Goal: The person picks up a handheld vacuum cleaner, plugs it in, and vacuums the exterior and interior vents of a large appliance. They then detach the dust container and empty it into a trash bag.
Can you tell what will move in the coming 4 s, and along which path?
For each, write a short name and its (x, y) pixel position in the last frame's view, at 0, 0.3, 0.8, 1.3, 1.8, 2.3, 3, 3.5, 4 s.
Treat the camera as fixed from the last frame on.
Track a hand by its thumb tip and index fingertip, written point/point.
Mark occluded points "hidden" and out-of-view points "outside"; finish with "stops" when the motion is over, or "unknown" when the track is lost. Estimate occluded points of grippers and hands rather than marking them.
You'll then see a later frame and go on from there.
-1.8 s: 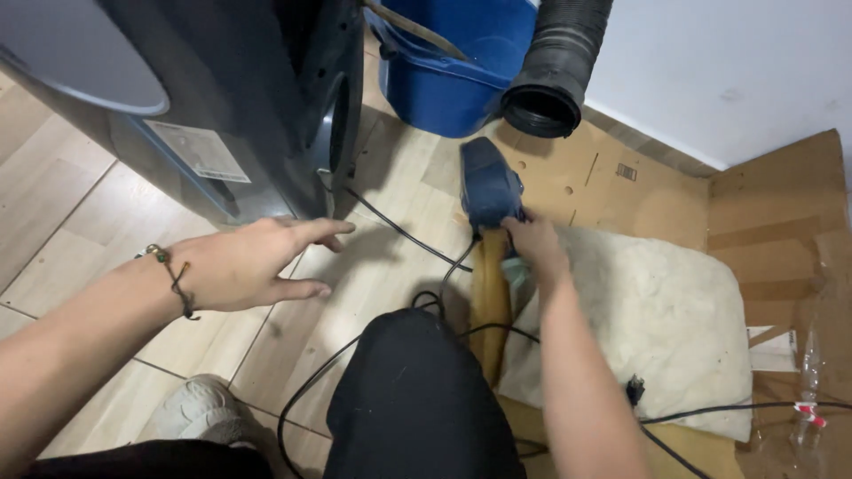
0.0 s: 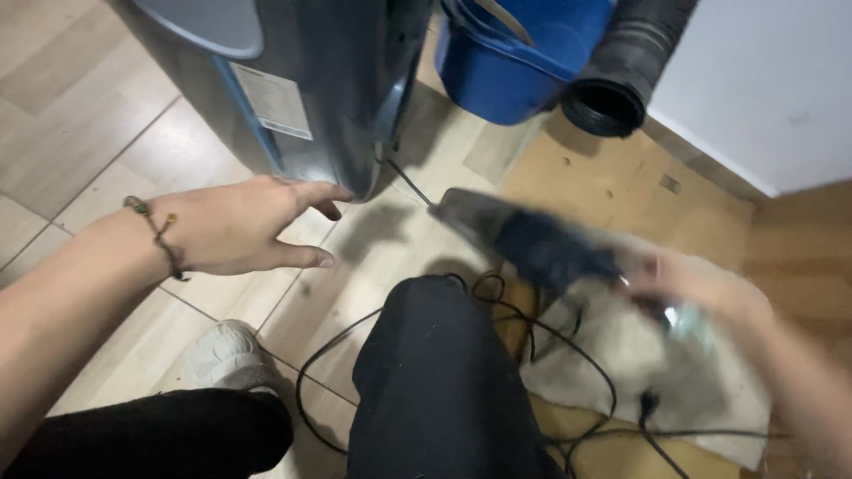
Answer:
blue corded handheld vacuum cleaner: (546, 247) (464, 266) (405, 288) (336, 264) (466, 318) (478, 324) (527, 186) (559, 171) (524, 230)
left hand: (322, 266)/(342, 198) (280, 258)/(293, 193) (209, 292)/(212, 207) (159, 314)/(159, 241) (217, 302)/(233, 227) (300, 276)/(328, 209) (338, 245)/(351, 203) (325, 245)/(339, 203) (306, 243)/(315, 200)
right hand: (610, 290)/(582, 248) (512, 314)/(509, 287) (455, 351)/(457, 296) (389, 333)/(383, 292) (546, 380)/(545, 352) (548, 370)/(540, 354) (541, 223)/(549, 227) (573, 207)/(594, 203) (595, 250)/(593, 240)

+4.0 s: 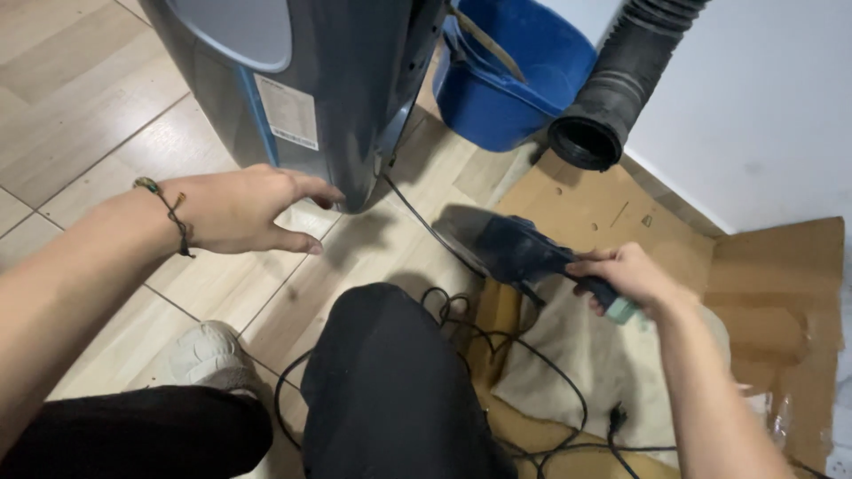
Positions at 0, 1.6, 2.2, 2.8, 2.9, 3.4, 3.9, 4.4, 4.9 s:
blue corded handheld vacuum cleaner: (513, 250) (437, 271) (453, 266) (604, 214) (557, 205) (632, 95) (622, 46) (643, 10) outside
left hand: (316, 247)/(324, 208) (306, 250)/(327, 209) (310, 249)/(326, 212) (583, 125)/(542, 83) (580, 103)/(527, 78) outside outside/(492, 13) outside outside
right hand: (577, 272)/(575, 264) (471, 333)/(475, 316) (486, 334)/(468, 330) unknown

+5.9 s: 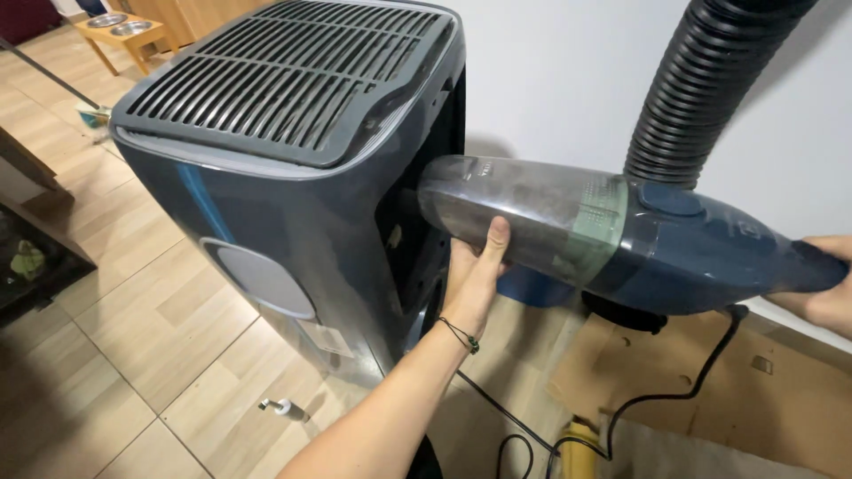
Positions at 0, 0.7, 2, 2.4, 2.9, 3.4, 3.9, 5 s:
blue corded handheld vacuum cleaner: (619, 236) (607, 200) (601, 192) (598, 230) (587, 290) (614, 339) (569, 386) (588, 366)
left hand: (499, 225)/(493, 226) (512, 186)/(502, 187) (525, 171)/(524, 184) (524, 206)/(524, 216) (509, 281)/(511, 292) (534, 345)/(514, 362) (437, 430)/(434, 392) (446, 414)/(443, 383)
right hand: (758, 290)/(769, 278) (742, 252)/(749, 236) (719, 244)/(725, 231) (724, 283)/(734, 273) (721, 341)/(728, 327) (772, 430)/(765, 406) (701, 453)/(700, 450) (689, 413)/(718, 420)

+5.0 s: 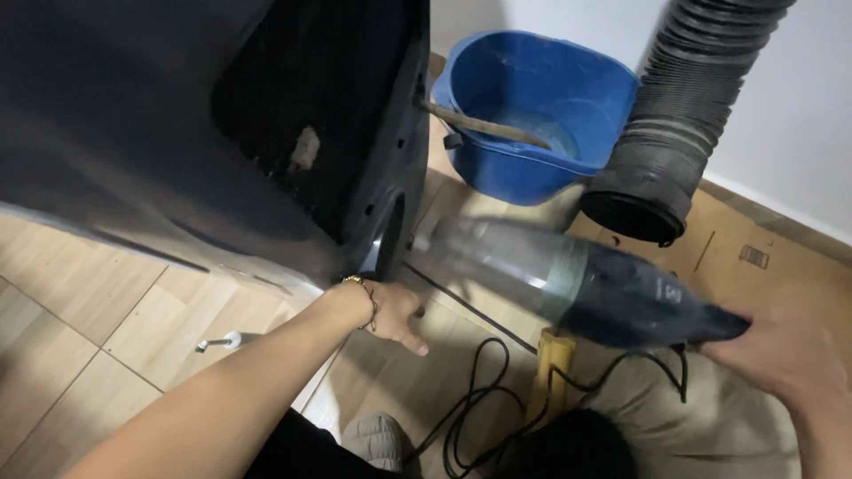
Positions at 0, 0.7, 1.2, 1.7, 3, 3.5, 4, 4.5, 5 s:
blue corded handheld vacuum cleaner: (579, 286) (564, 208) (523, 258) (510, 349) (538, 270) (534, 283) (536, 271) (531, 271) (489, 343)
left hand: (417, 357)/(414, 314) (440, 337)/(444, 301) (433, 347)/(438, 305) (390, 401)/(370, 358) (381, 403)/(362, 351) (392, 401)/(363, 358) (399, 403)/(364, 356) (399, 400)/(369, 356) (383, 410)/(362, 365)
right hand: (689, 342)/(717, 345) (652, 262)/(677, 264) (590, 325)/(607, 321) (612, 406)/(626, 396) (630, 331)/(649, 311) (627, 337)/(645, 319) (633, 312)/(652, 305) (626, 314)/(642, 295) (587, 383)/(598, 357)

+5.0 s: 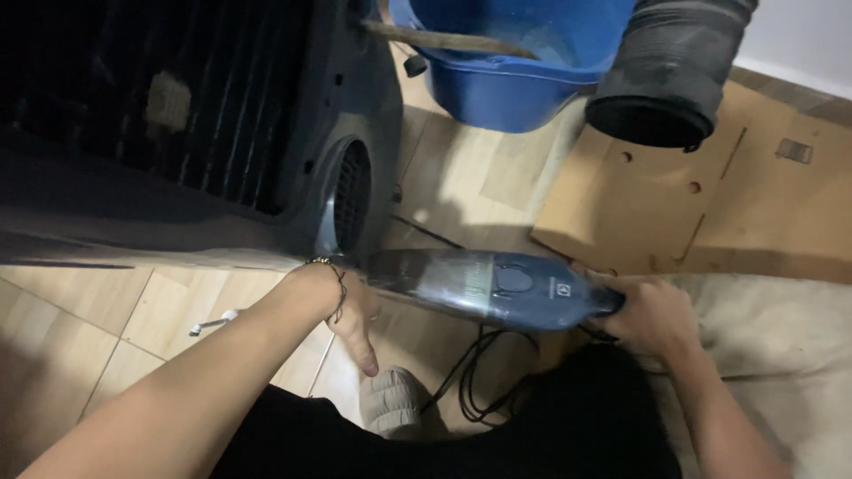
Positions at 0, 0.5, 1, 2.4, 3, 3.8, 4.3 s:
blue corded handheld vacuum cleaner: (490, 289) (510, 271) (510, 265) (519, 247) (526, 205) (517, 170) (518, 148)
left hand: (367, 379)/(348, 332) (368, 374)/(343, 333) (372, 366)/(338, 334) (372, 375)/(356, 334) (385, 360)/(394, 300) (400, 331)/(406, 283) (410, 315)/(415, 281)
right hand: (596, 319)/(608, 289) (609, 302)/(626, 293) (608, 295)/(637, 300) (603, 288)/(615, 274) (610, 255)/(631, 240) (592, 203)/(615, 201) (578, 197)/(598, 205)

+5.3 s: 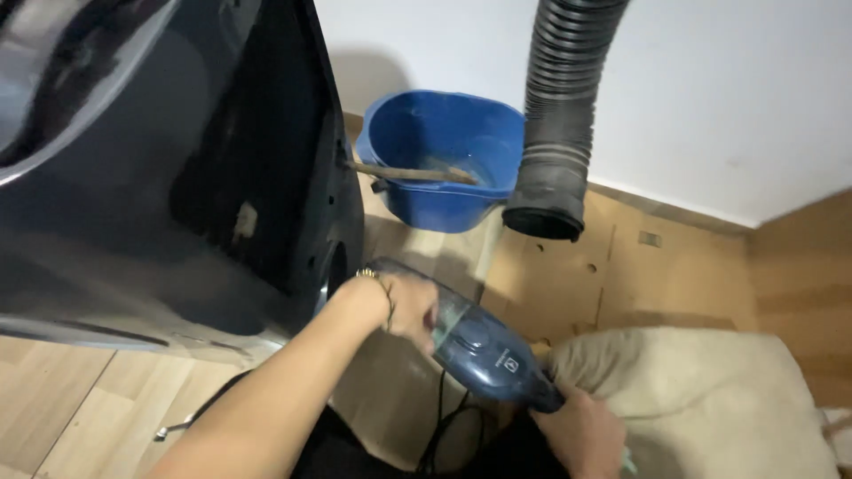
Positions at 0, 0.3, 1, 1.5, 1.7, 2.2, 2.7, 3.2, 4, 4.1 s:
blue corded handheld vacuum cleaner: (466, 339) (505, 354) (517, 247) (456, 153) (426, 137) (492, 120) (492, 155) (428, 141) (488, 166) (472, 156)
left hand: (423, 354)/(423, 332) (447, 307)/(439, 292) (422, 267)/(425, 256) (430, 282)/(431, 272) (425, 289)/(423, 275) (434, 302)/(433, 288) (435, 314)/(428, 297) (457, 328)/(447, 310) (481, 328)/(475, 312) (477, 328)/(470, 309)
right hand: (534, 409)/(561, 407) (576, 457)/(598, 452) (557, 370)/(559, 381) (494, 170)/(502, 173) (483, 141)/(484, 151) (517, 109)/(523, 119) (513, 145)/(518, 149) (488, 135)/(492, 144) (525, 205)/(533, 211) (497, 181)/(505, 181)

